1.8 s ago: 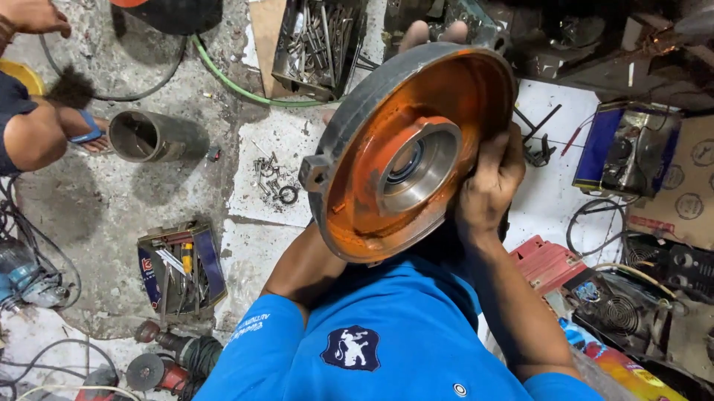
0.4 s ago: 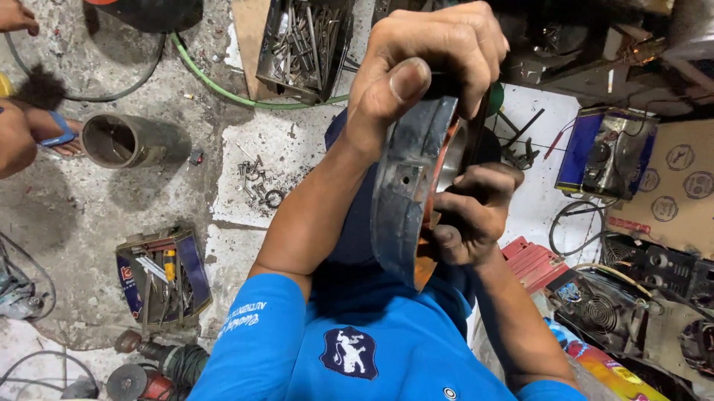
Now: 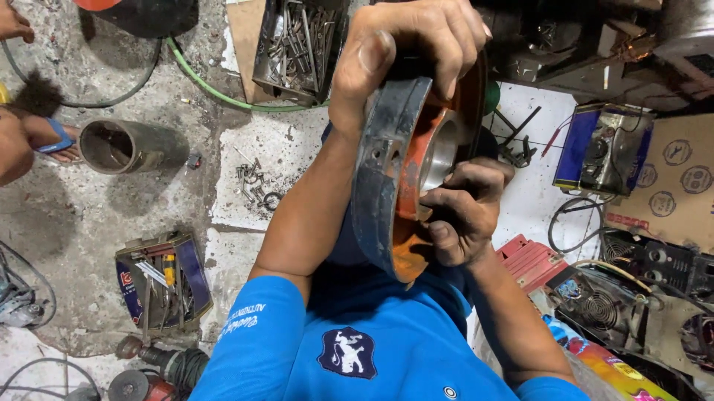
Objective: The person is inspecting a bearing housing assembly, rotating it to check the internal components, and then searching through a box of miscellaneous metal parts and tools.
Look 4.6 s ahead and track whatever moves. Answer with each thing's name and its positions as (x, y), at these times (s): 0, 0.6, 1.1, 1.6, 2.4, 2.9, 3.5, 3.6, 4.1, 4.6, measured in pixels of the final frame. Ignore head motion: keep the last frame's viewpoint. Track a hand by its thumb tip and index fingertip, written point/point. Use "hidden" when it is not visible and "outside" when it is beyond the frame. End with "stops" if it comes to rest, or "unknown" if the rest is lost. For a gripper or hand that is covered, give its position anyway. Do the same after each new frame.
round orange and grey metal bearing housing: (415, 167) (411, 149) (400, 145) (397, 141) stops
left hand: (378, 45)/(446, 93) (321, 19)/(404, 67) (301, 20)/(370, 47) outside/(362, 39) outside/(362, 21) outside/(365, 12) outside/(371, 27) outside/(369, 32) outside/(370, 34) outside/(369, 30)
right hand: (441, 227)/(428, 196) (447, 138)/(454, 131) (441, 121)/(445, 119) (428, 106)/(448, 113) (405, 92)/(421, 85) (407, 93)/(433, 103) (405, 88)/(430, 105) (410, 82)/(430, 101) (406, 90)/(431, 102) (401, 89)/(427, 90)

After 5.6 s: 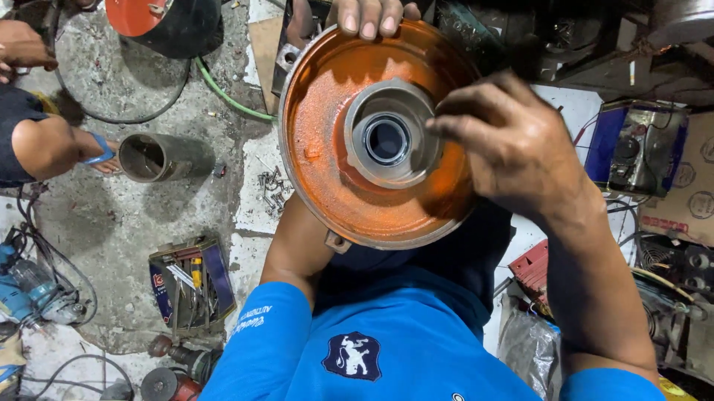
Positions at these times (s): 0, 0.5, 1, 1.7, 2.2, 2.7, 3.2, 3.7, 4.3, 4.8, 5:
left hand: (284, 3)/(329, 34) (288, 72)/(318, 95) (279, 82)/(310, 108) (271, 90)/(303, 118) (267, 97)/(301, 126) (280, 23)/(329, 68) (294, 12)/(346, 53) (290, 3)/(346, 51) (297, 24)/(359, 46) (271, 45)/(327, 46) (265, 84)/(304, 59)
right hand: (473, 125)/(433, 124) (442, 197)/(424, 180) (442, 179)/(425, 158) (353, 214)/(361, 179) (345, 210)/(355, 171) (406, 205)/(417, 186) (436, 183)/(447, 161) (433, 199)/(436, 167) (333, 253)/(341, 186) (346, 217)/(351, 200) (329, 229)/(355, 196)

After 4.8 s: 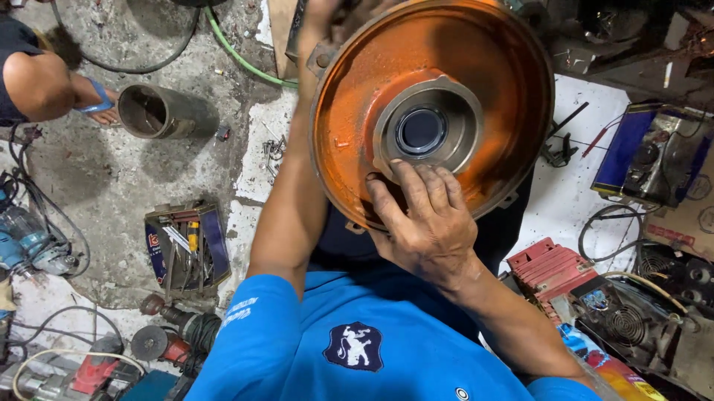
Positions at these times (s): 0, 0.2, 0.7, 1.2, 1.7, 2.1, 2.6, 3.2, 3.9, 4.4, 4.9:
round orange and grey metal bearing housing: (430, 116) (429, 117) (419, 120) (427, 126) (431, 123) (441, 125) (485, 148) (509, 162) (500, 147) (484, 142) (498, 157)
left hand: (310, 2)/(372, 11) (303, 48)/(345, 23) (394, 141)/(357, 79) (379, 134)/(367, 104) (383, 125)/(371, 108) (401, 122)/(383, 110) (435, 141)/(423, 126) (473, 167)/(468, 135) (314, 69)/(312, 73) (330, 60)/(301, 77) (312, 89)/(305, 107)
right hand: (366, 204)/(373, 187) (346, 215)/(377, 182) (346, 214)/(378, 187) (351, 229)/(395, 206) (390, 214)/(416, 174) (400, 202)/(420, 178) (514, 172)/(627, 142) (527, 165)/(625, 134) (513, 153)/(606, 114) (493, 145)/(589, 101) (515, 168)/(620, 148)

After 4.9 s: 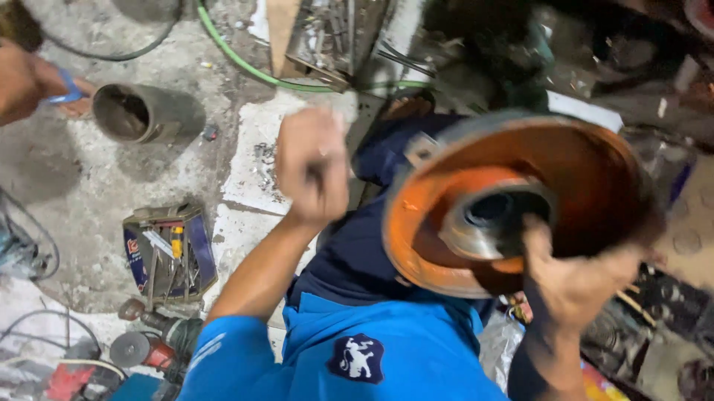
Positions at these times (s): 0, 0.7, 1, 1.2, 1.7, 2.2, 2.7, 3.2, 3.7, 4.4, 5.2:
round orange and grey metal bearing housing: (519, 206) (497, 222) (495, 220) (494, 221) (496, 222) (492, 222) (494, 222) (491, 217) (495, 224) stops
left hand: (345, 148)/(334, 162) (483, 329)/(507, 308) (481, 311)/(505, 287) (474, 301)/(490, 274) (481, 290)/(494, 274) (482, 283)/(499, 272) (481, 282)/(499, 271) (493, 266)/(498, 239) (481, 191)/(499, 175) (483, 200)/(498, 180) (494, 204)/(493, 185)
right hand: (535, 218)/(648, 220) (519, 216)/(638, 202) (519, 216)/(637, 201) (517, 216)/(639, 199) (523, 221)/(640, 199) (520, 221)/(636, 200) (523, 223)/(638, 197) (519, 221)/(634, 200) (522, 224)/(646, 212) stops

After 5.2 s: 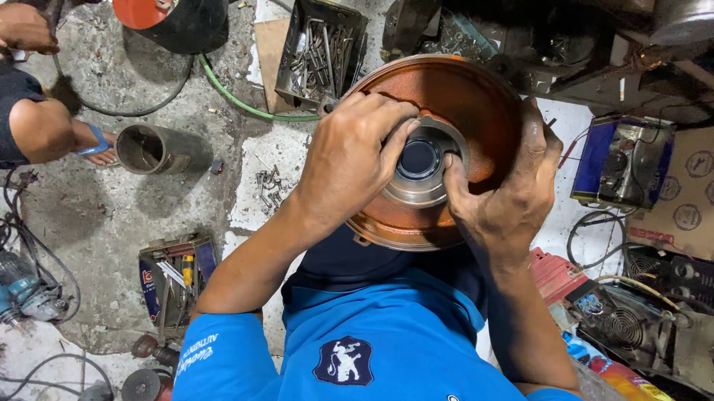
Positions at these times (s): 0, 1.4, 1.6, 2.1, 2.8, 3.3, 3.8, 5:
round orange and grey metal bearing housing: (427, 151) (426, 149) (429, 147) (423, 158) (418, 158) (417, 153) (415, 153) (398, 156)
left hand: (415, 123)/(414, 111) (350, 151)/(338, 119) (366, 154)/(354, 124) (362, 174)/(340, 128) (359, 173)/(337, 124) (361, 169)/(338, 127) (362, 169)/(335, 126) (349, 173)/(315, 132)
right hand: (454, 152)/(530, 107) (452, 152)/(534, 113) (478, 149)/(544, 111) (511, 179)/(537, 131) (508, 167)/(528, 128) (500, 147)/(517, 108) (487, 142)/(507, 111) (467, 156)/(505, 126)

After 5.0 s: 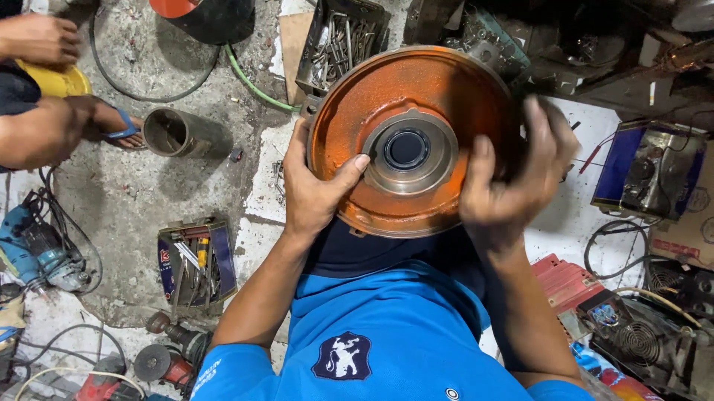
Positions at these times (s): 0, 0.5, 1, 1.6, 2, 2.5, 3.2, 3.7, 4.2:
round orange and grey metal bearing housing: (413, 141) (404, 138) (402, 135) (378, 150) (369, 158) (314, 186) (286, 188) (360, 171) (397, 177)
left hand: (363, 156)/(332, 115) (365, 155)/(325, 111) (353, 152)/(319, 112) (309, 162)/(285, 126) (247, 181)/(274, 140) (254, 224)/(231, 189) (255, 226)/(213, 202) (237, 189)/(223, 173) (233, 257)/(223, 266)
right hand: (481, 143)/(522, 113) (384, 234)/(394, 187) (376, 250)/(376, 183) (362, 267)/(363, 195) (351, 272)/(352, 205) (337, 283)/(321, 221) (310, 258)/(304, 229) (386, 190)/(388, 152) (409, 199)/(431, 158)

